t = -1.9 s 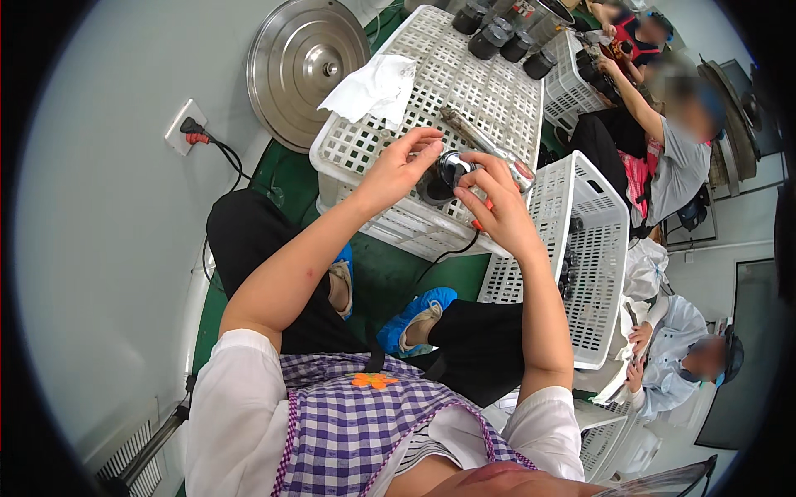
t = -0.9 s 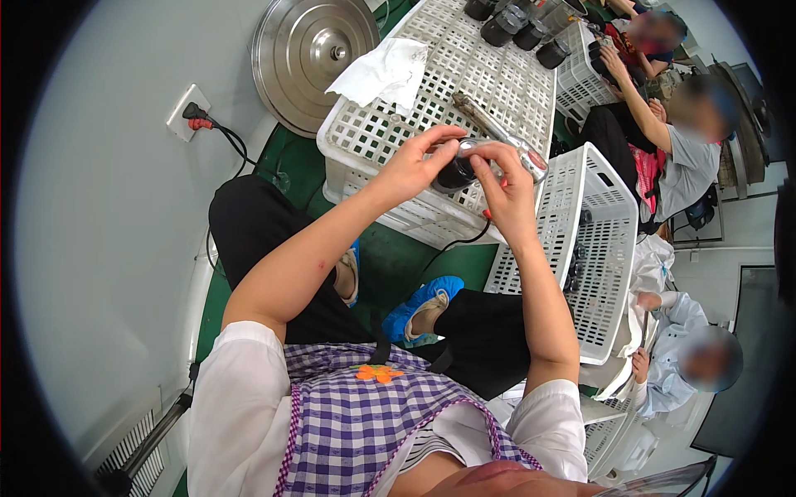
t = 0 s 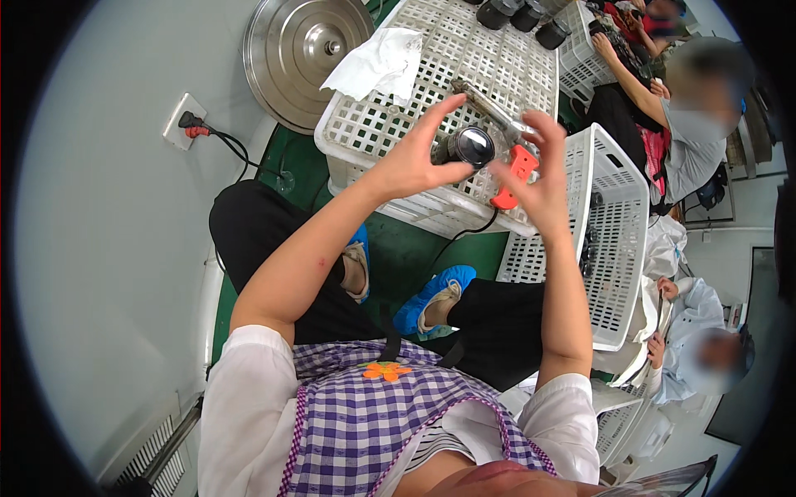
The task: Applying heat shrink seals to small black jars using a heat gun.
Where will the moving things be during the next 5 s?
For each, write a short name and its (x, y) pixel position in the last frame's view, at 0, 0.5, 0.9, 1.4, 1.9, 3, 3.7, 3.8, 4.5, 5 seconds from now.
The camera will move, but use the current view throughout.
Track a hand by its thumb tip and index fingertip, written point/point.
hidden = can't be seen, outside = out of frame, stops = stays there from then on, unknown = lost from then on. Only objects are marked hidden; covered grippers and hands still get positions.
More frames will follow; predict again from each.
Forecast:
small black jar: (465, 148) (472, 146) (469, 146) (459, 141) (446, 136) (370, 102) stops
small black jar: hidden hidden hidden (556, 112) (556, 112) (556, 112) (553, 113) (553, 110) (462, 150) (477, 195)
left hand: (468, 163)/(459, 97) (491, 175)/(472, 106) (483, 182)/(459, 96) (476, 165)/(461, 110) (466, 153)/(441, 113) (418, 142)/(362, 60) (465, 198)/(476, 162) (463, 200)/(476, 164) (471, 186)/(454, 121) (474, 237)/(484, 163)
right hand: (497, 157)/(528, 117) (510, 165)/(556, 144) (523, 165)/(565, 148) (498, 177)/(514, 152) (533, 160)/(542, 143) (584, 131)/(610, 111) (548, 114)/(576, 85) (550, 112)/(580, 83) (478, 176)/(495, 97) (473, 219)/(489, 160)

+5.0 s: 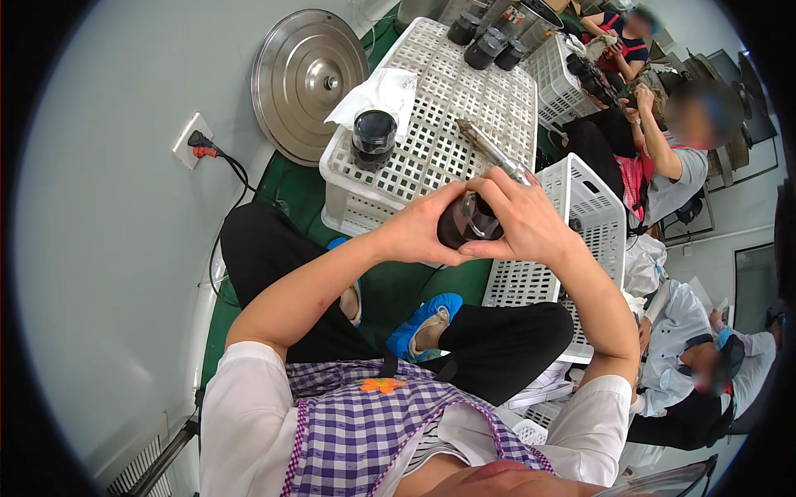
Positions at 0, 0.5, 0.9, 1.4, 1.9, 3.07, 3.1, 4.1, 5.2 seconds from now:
small black jar: (469, 221) (475, 222) (457, 197) (430, 136) (428, 121) stops
small black jar: (485, 48) (485, 48) (485, 48) (485, 48) (485, 48) (492, 59) (491, 58) (519, 293) (431, 198)
left hand: (466, 259)/(474, 194) (481, 262)/(481, 194) (465, 230)/(454, 166) (412, 201)/(387, 197) (441, 247)/(436, 225) (480, 267)/(483, 241) (485, 258)/(486, 227) (505, 330)/(533, 269) (428, 231)/(417, 181)
right hand: (466, 242)/(480, 191) (468, 222)/(490, 191) (452, 194)/(468, 163) (423, 130)/(445, 113) (423, 123)/(443, 74) (495, 53)/(514, 51) (497, 53)/(515, 50) (515, 309)/(537, 260) (427, 194)/(449, 169)

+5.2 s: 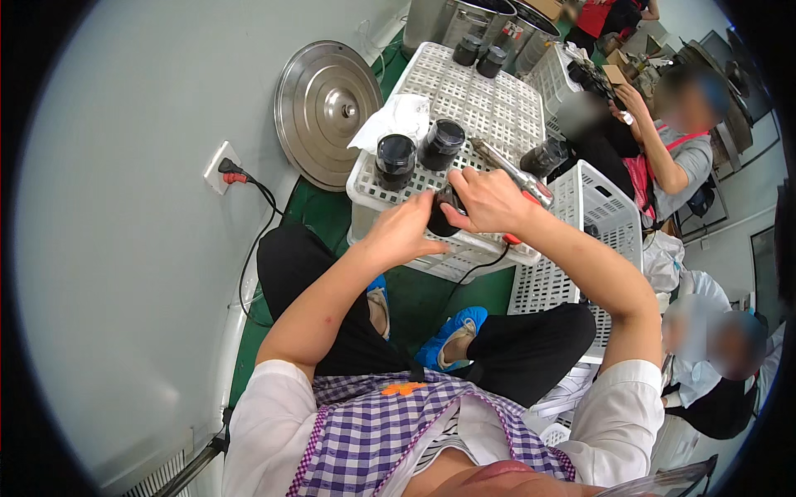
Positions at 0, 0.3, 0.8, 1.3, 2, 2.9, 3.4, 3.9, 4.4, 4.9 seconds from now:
small black jar: (448, 211) (421, 188) (431, 180) stops
small black jar: (468, 50) (468, 50) (468, 50) (468, 50) (462, 52) (545, 269) (529, 293) (513, 250) (500, 234) (470, 163)
left hand: (448, 241)/(434, 196) (411, 228)/(390, 210) (445, 268)/(431, 243) (514, 254)/(513, 230) (495, 231)/(508, 227) (527, 321)/(552, 235) (521, 336)/(544, 274) (521, 290)/(519, 224) (506, 263)/(490, 209) (475, 281)/(473, 254)
right hand: (444, 208)/(462, 183) (420, 190)/(436, 165) (444, 164)/(456, 103) (478, 59)/(494, 29) (456, 50)/(472, 42) (560, 300)/(548, 228) (532, 312)/(540, 255) (514, 256)/(530, 222) (498, 235)/(507, 205) (465, 162)/(481, 144)

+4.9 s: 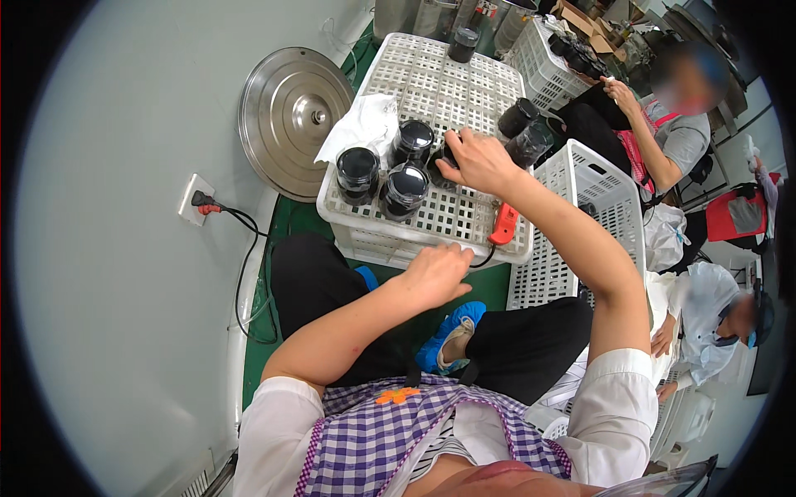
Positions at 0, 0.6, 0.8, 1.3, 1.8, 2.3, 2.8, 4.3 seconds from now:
small black jar: (463, 45) (463, 45) (464, 49) (463, 48) (502, 282) (522, 320) (504, 245) (473, 247)
left hand: (463, 288)/(458, 260) (480, 323)/(488, 303) (469, 292)/(475, 268) (491, 292)/(502, 260) (494, 328)/(516, 233) (518, 360)/(541, 290) (512, 285)/(498, 211) (485, 276)/(472, 218)
right hand: (441, 162)/(457, 140) (463, 51)/(495, 27) (457, 41)/(486, 23) (460, 38)/(475, 27) (508, 300)/(503, 234) (518, 333)/(542, 290) (501, 241)/(510, 197) (470, 244)/(482, 215)

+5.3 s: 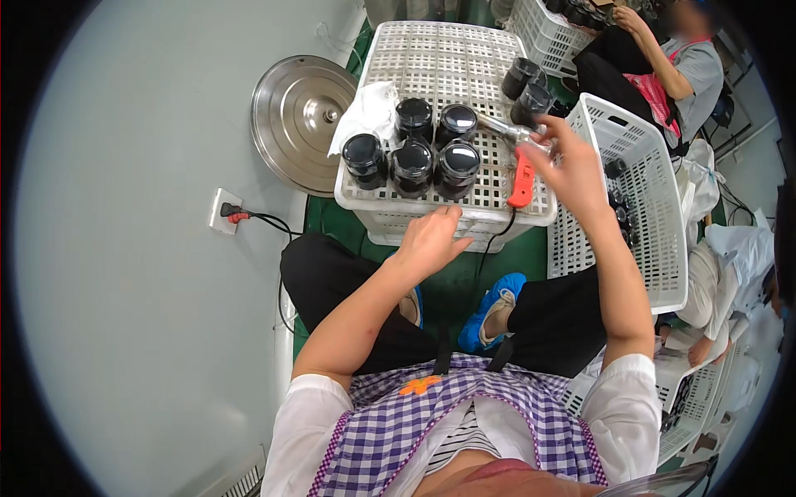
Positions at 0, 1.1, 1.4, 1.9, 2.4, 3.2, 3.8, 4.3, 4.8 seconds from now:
small black jar: (456, 169) (456, 169) (455, 168) (469, 166) (539, 182) (525, 177) (521, 174) (508, 171) (516, 178)
metal heat gun with orange handle: (520, 135) (583, 167) (660, 224) (653, 275) (629, 290) (581, 285) (576, 279) stops
left hand: (469, 240)/(458, 215) (468, 196)/(471, 133) (456, 185)/(462, 135) (473, 179)/(473, 141) (539, 195)/(552, 160) (528, 210)/(528, 160) (526, 208)/(523, 160) (518, 208)/(515, 144) (524, 210)/(518, 135)
right hand: (520, 153)/(539, 126) (580, 200)/(573, 199) (656, 262)/(636, 243) (645, 305)/(630, 280) (630, 322)/(617, 299) (588, 312)/(576, 303) (587, 307)/(574, 299) stops

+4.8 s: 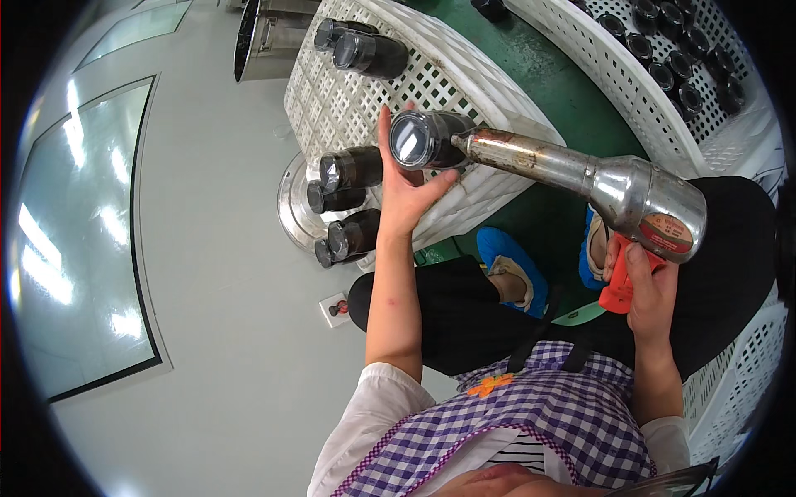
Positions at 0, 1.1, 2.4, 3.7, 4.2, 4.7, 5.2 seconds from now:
small black jar: (428, 139) (427, 142) (442, 120) (444, 124) (446, 130) (457, 130) (456, 127)
metal heat gun with orange handle: (607, 183) (608, 185) (641, 169) (638, 198) (649, 197) (583, 197) (615, 179)
left hand: (462, 167)/(379, 107) (460, 171)/(379, 111) (473, 139)/(434, 105) (472, 152)/(431, 108) (469, 162)/(428, 101) (487, 154)/(440, 107) (485, 141)/(433, 109)
right hand: (628, 246)/(622, 226) (627, 248)/(623, 226) (645, 228)/(651, 204) (634, 264)/(644, 245) (642, 283)/(677, 242) (605, 266)/(630, 212) (628, 249)/(648, 215)

